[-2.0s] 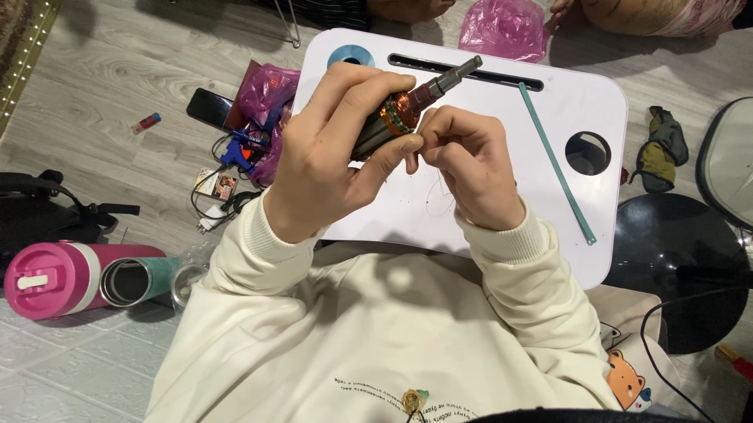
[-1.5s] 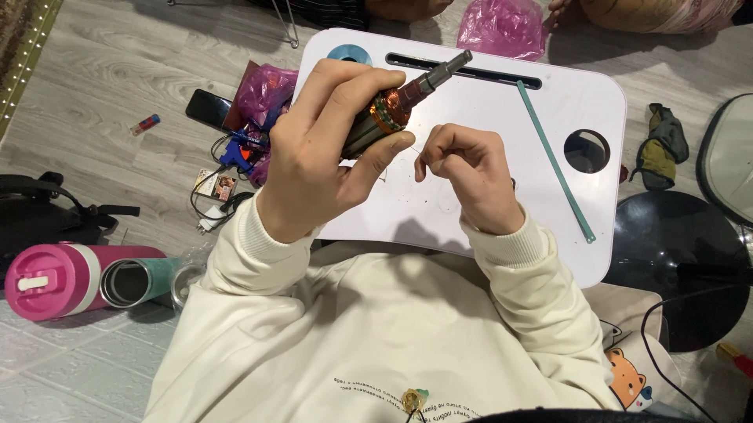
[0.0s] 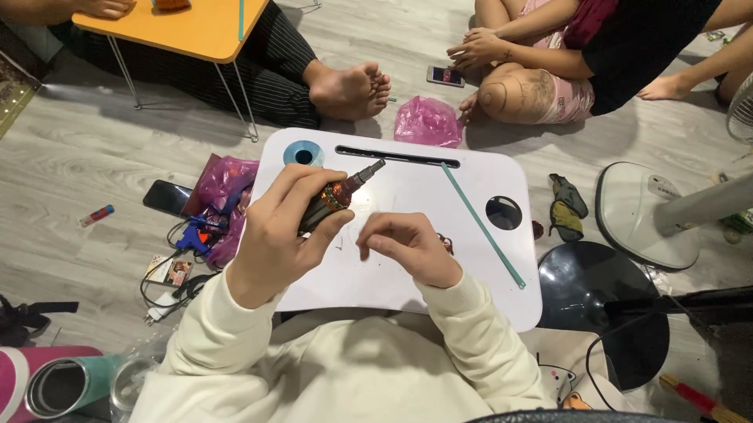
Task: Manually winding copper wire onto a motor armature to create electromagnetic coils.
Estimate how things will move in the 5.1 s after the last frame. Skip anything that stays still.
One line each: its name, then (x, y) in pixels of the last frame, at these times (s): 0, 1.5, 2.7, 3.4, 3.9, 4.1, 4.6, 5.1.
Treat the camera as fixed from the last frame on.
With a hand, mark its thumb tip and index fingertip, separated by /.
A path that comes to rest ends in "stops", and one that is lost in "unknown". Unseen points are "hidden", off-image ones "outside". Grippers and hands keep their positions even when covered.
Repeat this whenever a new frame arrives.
copper-wound motor armature: (331, 199) (330, 200) (307, 189) (295, 186) (269, 184) (288, 193) (297, 201) (296, 210)
thin copper wire strand: hidden (369, 234) (358, 229) (349, 230) (332, 203) (331, 210) (330, 223) (334, 220)
left hand: (353, 209)/(346, 175) (359, 212)/(348, 177) (340, 204)/(316, 161) (327, 201)/(304, 159) (303, 197)/(281, 155) (318, 209)/(301, 166) (327, 217)/(312, 179) (324, 226)/(312, 193)
right hand: (367, 241)/(359, 247) (390, 249)/(392, 252) (411, 250)/(407, 250) (414, 255)/(412, 255) (448, 213)/(440, 200) (388, 200)/(368, 191) (346, 233)/(342, 228) (357, 220)/(352, 218)

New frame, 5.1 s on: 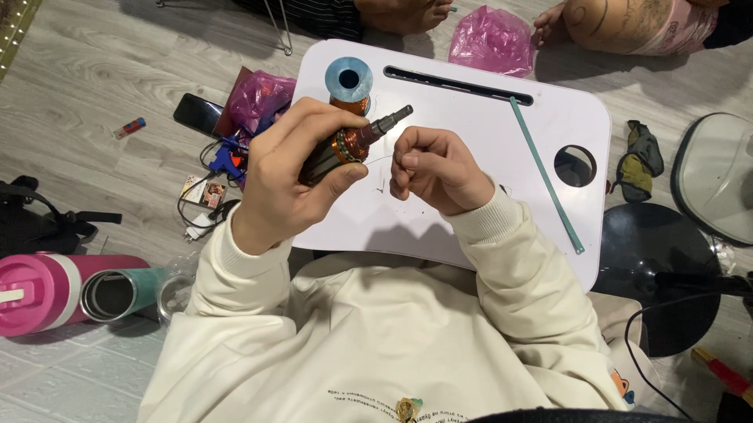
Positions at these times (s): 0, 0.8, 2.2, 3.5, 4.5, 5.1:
copper-wound motor armature: (342, 148) (343, 142) (421, 171) (435, 179) stops
left hand: (374, 171)/(362, 127) (375, 163)/(360, 118) (446, 190)/(437, 149) (438, 189)/(457, 171) (434, 191)/(458, 175) (433, 183)/(455, 152)
right hand: (407, 161)/(402, 158) (419, 179)/(418, 173) (447, 196)/(451, 192) (448, 192)/(448, 205) stops

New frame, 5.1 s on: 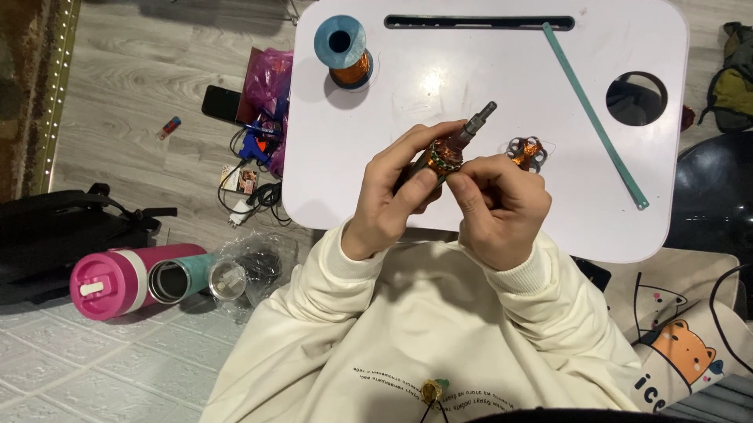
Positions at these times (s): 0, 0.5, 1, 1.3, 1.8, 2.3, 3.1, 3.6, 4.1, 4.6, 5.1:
left hand: (432, 168)/(459, 121) (432, 167)/(458, 127) (432, 169)/(460, 127) (438, 177)/(463, 134) (423, 164)/(454, 138) (420, 169)/(450, 143) (434, 165)/(450, 136) (423, 155)/(451, 134) (430, 165)/(446, 134) (419, 166)/(443, 138) (431, 176)/(451, 143)
right hand: (451, 171)/(454, 186) (448, 172)/(453, 187) (456, 170)/(458, 187) (457, 172)/(459, 190) (451, 175)/(454, 190) (436, 177)/(441, 190) (442, 165)/(445, 180) (456, 165)/(456, 180) (451, 167)/(453, 182) (466, 175)/(463, 191) (464, 173)/(463, 191)

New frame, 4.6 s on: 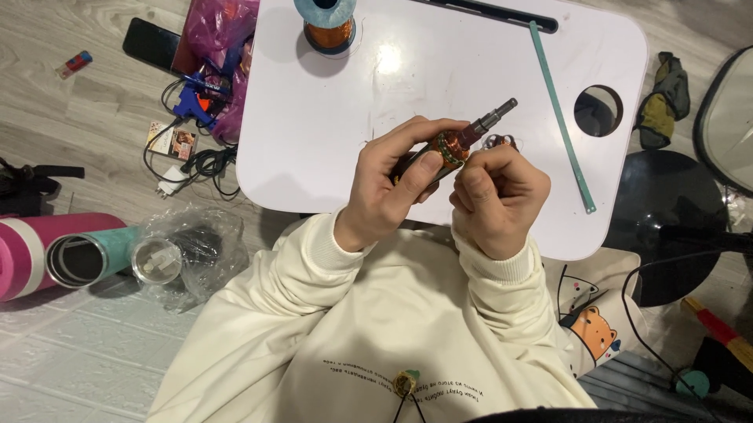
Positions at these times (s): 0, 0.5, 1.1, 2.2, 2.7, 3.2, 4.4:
left hand: (432, 150)/(461, 124) (443, 163)/(464, 130) (438, 159)/(457, 123) (447, 152)/(466, 117) (450, 165)/(459, 126) (434, 145)/(453, 119) (439, 144)/(459, 115)
right hand: (472, 166)/(463, 181) (470, 163)/(463, 181) (461, 159)/(459, 174) (452, 154)/(452, 167) (457, 159)/(459, 170) stops

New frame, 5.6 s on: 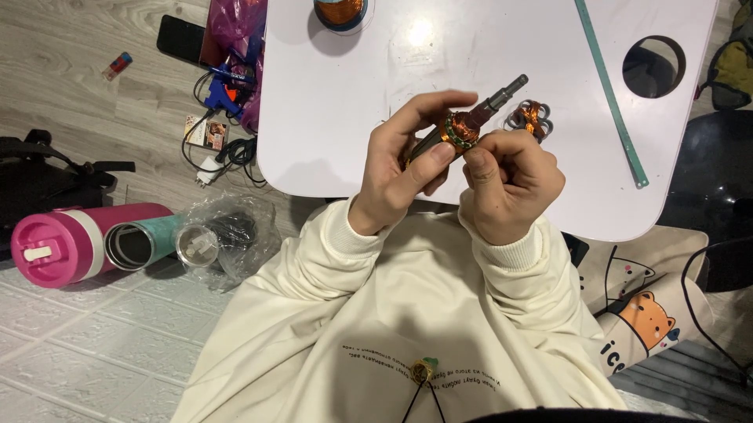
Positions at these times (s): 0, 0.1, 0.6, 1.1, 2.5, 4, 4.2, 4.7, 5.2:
copper-wound motor armature: (456, 132) (456, 132) (436, 123) (405, 120) (411, 133) (420, 145) (424, 142) (433, 143) (434, 152)
thin copper wire strand: hidden hidden (455, 149) (437, 150) (428, 160) hidden hidden hidden hidden
left hand: (447, 147)/(467, 96) (446, 143)/(468, 104) (442, 137)/(454, 91) (410, 138)/(421, 89) (416, 152)/(424, 103) (444, 168)/(450, 122) (418, 157)/(452, 108) (429, 168)/(458, 109) (440, 177)/(454, 123)
right hand: (467, 142)/(468, 158) (470, 143)/(470, 159) (470, 149)/(463, 158) (464, 161)/(460, 160) (426, 160)/(435, 153) (452, 139)/(458, 149) (448, 142)/(457, 151) (463, 151)/(479, 155) (462, 156)/(478, 161)

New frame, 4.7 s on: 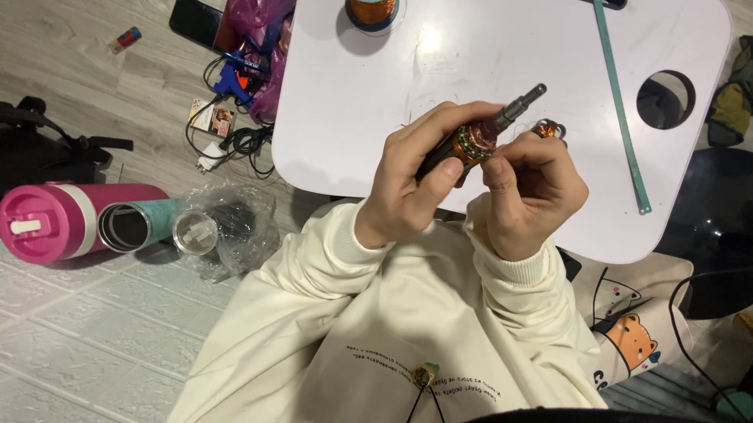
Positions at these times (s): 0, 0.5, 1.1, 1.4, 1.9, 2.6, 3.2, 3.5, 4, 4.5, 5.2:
copper-wound motor armature: (469, 145) (470, 153) (461, 152) (461, 152) (466, 148) (475, 151) (480, 165) (484, 170) (486, 176) stops
left hand: (464, 169)/(497, 113) (475, 178)/(492, 127) (457, 176)/(482, 131) (453, 179)/(483, 131) (472, 179)/(488, 123) (467, 168)/(497, 117) (476, 184)/(501, 137) (479, 189)/(505, 141) stops
right hand: (490, 156)/(506, 161) (490, 161)/(503, 167) (483, 164)/(499, 168) (483, 166)/(499, 167) (485, 160)/(498, 164) (493, 168)/(515, 168) (486, 187)/(511, 187) (485, 190)/(506, 196) (482, 196)/(507, 199) (480, 194)/(508, 201) (500, 199)/(527, 194)

